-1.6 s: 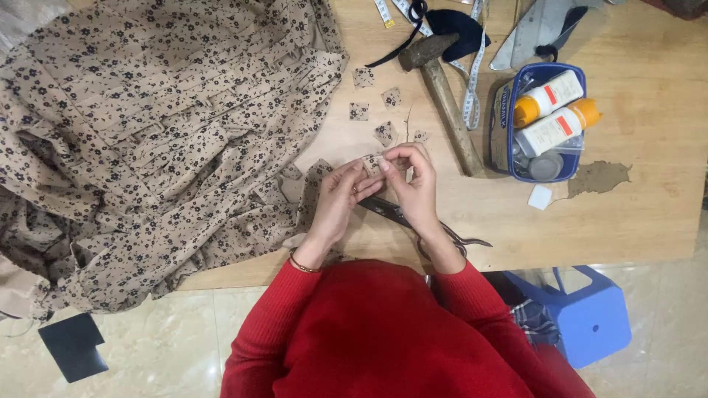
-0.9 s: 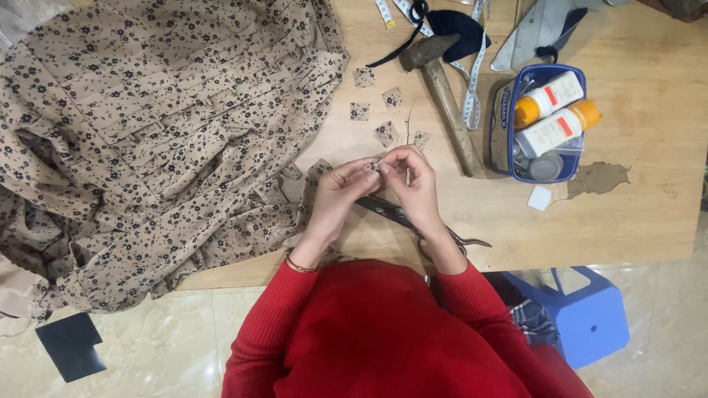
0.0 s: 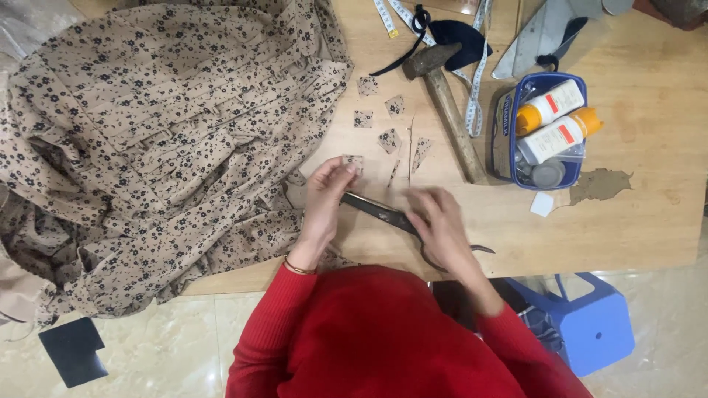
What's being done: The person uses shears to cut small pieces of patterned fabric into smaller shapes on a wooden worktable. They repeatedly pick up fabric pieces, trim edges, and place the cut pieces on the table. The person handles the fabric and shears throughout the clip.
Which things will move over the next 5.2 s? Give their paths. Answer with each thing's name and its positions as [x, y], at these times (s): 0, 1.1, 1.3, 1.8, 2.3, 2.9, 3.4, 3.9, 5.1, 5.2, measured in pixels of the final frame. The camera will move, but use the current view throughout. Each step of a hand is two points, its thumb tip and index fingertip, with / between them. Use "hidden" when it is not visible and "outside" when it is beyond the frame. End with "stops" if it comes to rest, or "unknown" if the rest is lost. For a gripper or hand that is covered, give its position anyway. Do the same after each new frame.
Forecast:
left hand: [355, 168]/[353, 162] [357, 163]/[344, 147] [359, 165]/[343, 147] [364, 168]/[345, 147] [364, 169]/[342, 147] [364, 169]/[339, 146] [362, 169]/[337, 146] [366, 170]/[341, 150] [362, 168]/[335, 146] [363, 168]/[335, 144]
right hand: [407, 214]/[406, 191] [418, 243]/[384, 206] [412, 240]/[377, 200] [412, 250]/[379, 216] [416, 254]/[383, 219] [415, 253]/[384, 224] [417, 256]/[386, 225] [418, 255]/[382, 213] [421, 254]/[386, 224] [420, 254]/[385, 224]

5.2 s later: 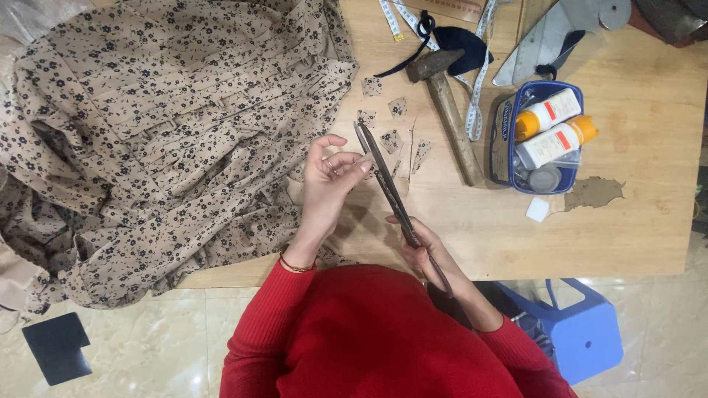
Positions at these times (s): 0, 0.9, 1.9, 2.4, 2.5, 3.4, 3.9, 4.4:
left hand: [367, 165]/[340, 141] [371, 172]/[345, 143] [374, 169]/[350, 142] [373, 177]/[352, 144] stops

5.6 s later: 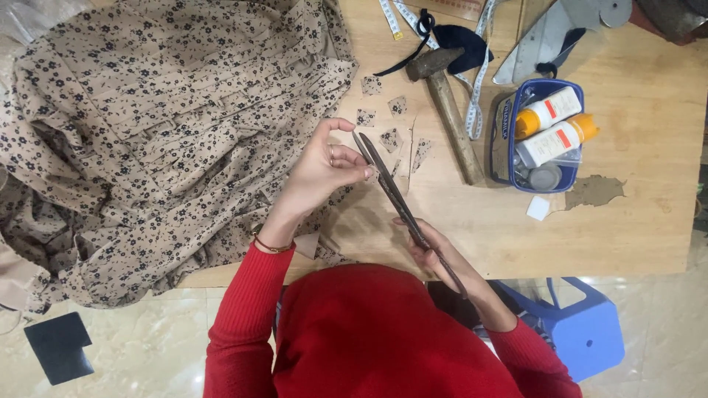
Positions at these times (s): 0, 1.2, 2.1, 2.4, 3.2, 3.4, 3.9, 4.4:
large metal shears: [408, 219] [408, 213] [409, 217] [413, 221] [425, 213] [436, 212] [450, 199] [449, 183]
small floral fabric piece: [371, 172] [377, 163] [373, 162] [370, 168] [365, 160] [357, 154] stops
small floral fabric piece: [365, 117] [365, 117] [365, 117] [365, 117] [365, 117] [365, 117] [365, 113] [373, 167]
left hand: [367, 177]/[355, 129] [376, 166]/[355, 134] [373, 168]/[354, 129] [369, 176]/[359, 131] [363, 169]/[357, 145] [361, 125]/[366, 118] [362, 118]/[361, 115] [380, 199]/[382, 197]
right hand: [429, 259]/[391, 221] [427, 249]/[392, 221] [432, 255]/[391, 227] [443, 254]/[394, 225] [437, 239]/[409, 225] [441, 233]/[420, 217] [434, 213]/[460, 195] [440, 206]/[462, 181]

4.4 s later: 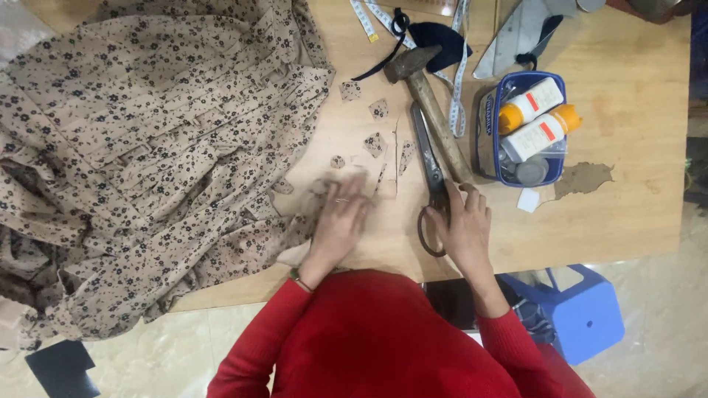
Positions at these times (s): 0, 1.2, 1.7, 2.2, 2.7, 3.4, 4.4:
small floral fabric piece: [356, 177] [353, 178] [351, 177] [358, 187] stops
small floral fabric piece: [375, 145] [356, 175] [354, 175] hidden hidden hidden hidden
left hand: [367, 208]/[369, 206] [343, 182]/[347, 171] [348, 184]/[348, 171] [357, 197]/[367, 189] [358, 195]/[358, 176] [357, 196]/[360, 173] [337, 193]/[353, 185]
right hand: [429, 208]/[449, 182] [357, 182]/[371, 167] [354, 184]/[366, 169] [366, 190]/[367, 185] [364, 191]/[374, 174] [362, 188]/[371, 179] [365, 194]/[372, 189]

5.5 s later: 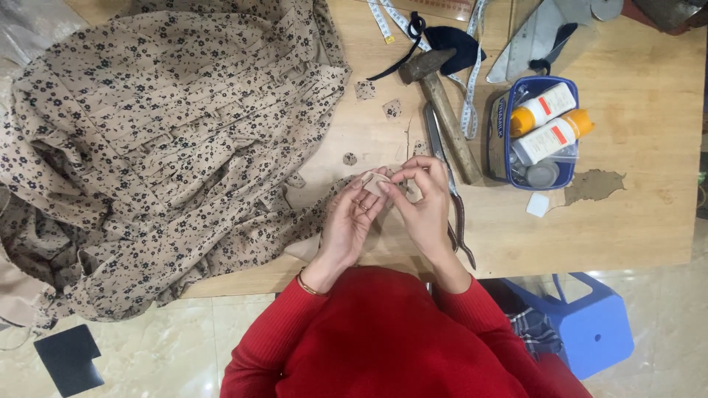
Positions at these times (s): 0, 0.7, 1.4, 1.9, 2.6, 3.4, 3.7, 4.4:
large metal shears: [450, 185] [450, 185] [450, 185] [450, 185] [450, 185] [454, 216] [414, 224] [402, 221]
small floral fabric piece: [375, 184] [377, 182] [375, 183] [376, 181] [372, 184] [361, 175] [375, 186] [373, 193]
left hand: [359, 185]/[371, 170] [359, 184]/[368, 182] [360, 183]/[372, 172] [366, 182]/[370, 169] [368, 185]/[365, 176] [355, 178]/[356, 174] [376, 186]/[372, 180] [373, 190]/[372, 189]
right hand: [382, 184]/[395, 181] [382, 186]/[393, 184] [378, 181]/[390, 182] [375, 181]/[391, 174] [408, 193]/[409, 181] [438, 247]/[459, 217] [438, 260]/[399, 212] [420, 266]/[390, 211]

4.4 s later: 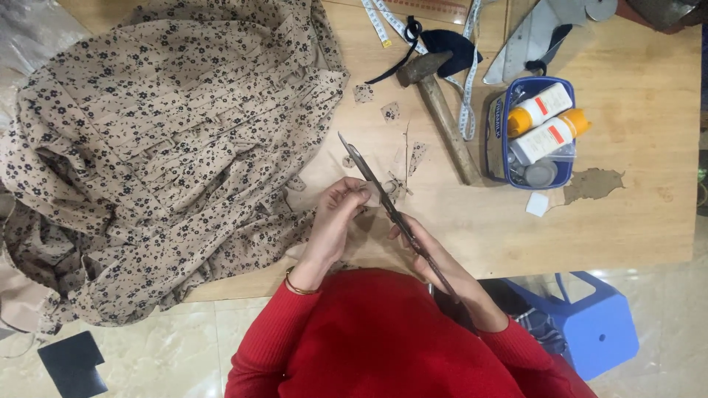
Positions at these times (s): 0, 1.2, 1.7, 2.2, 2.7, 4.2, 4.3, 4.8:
left hand: [371, 191]/[370, 190] [369, 187]/[362, 176] [370, 188]/[349, 169] [375, 195]/[352, 173] [373, 193]/[351, 171] [368, 191]/[346, 162] [366, 189]/[345, 161] [369, 186]/[349, 157]
right hand: [418, 266]/[388, 213] [420, 262]/[393, 219] [432, 261]/[387, 222] [433, 262]/[387, 226] [435, 255]/[387, 219] [436, 264]/[394, 227] [436, 270]/[394, 229] [446, 263]/[399, 235]

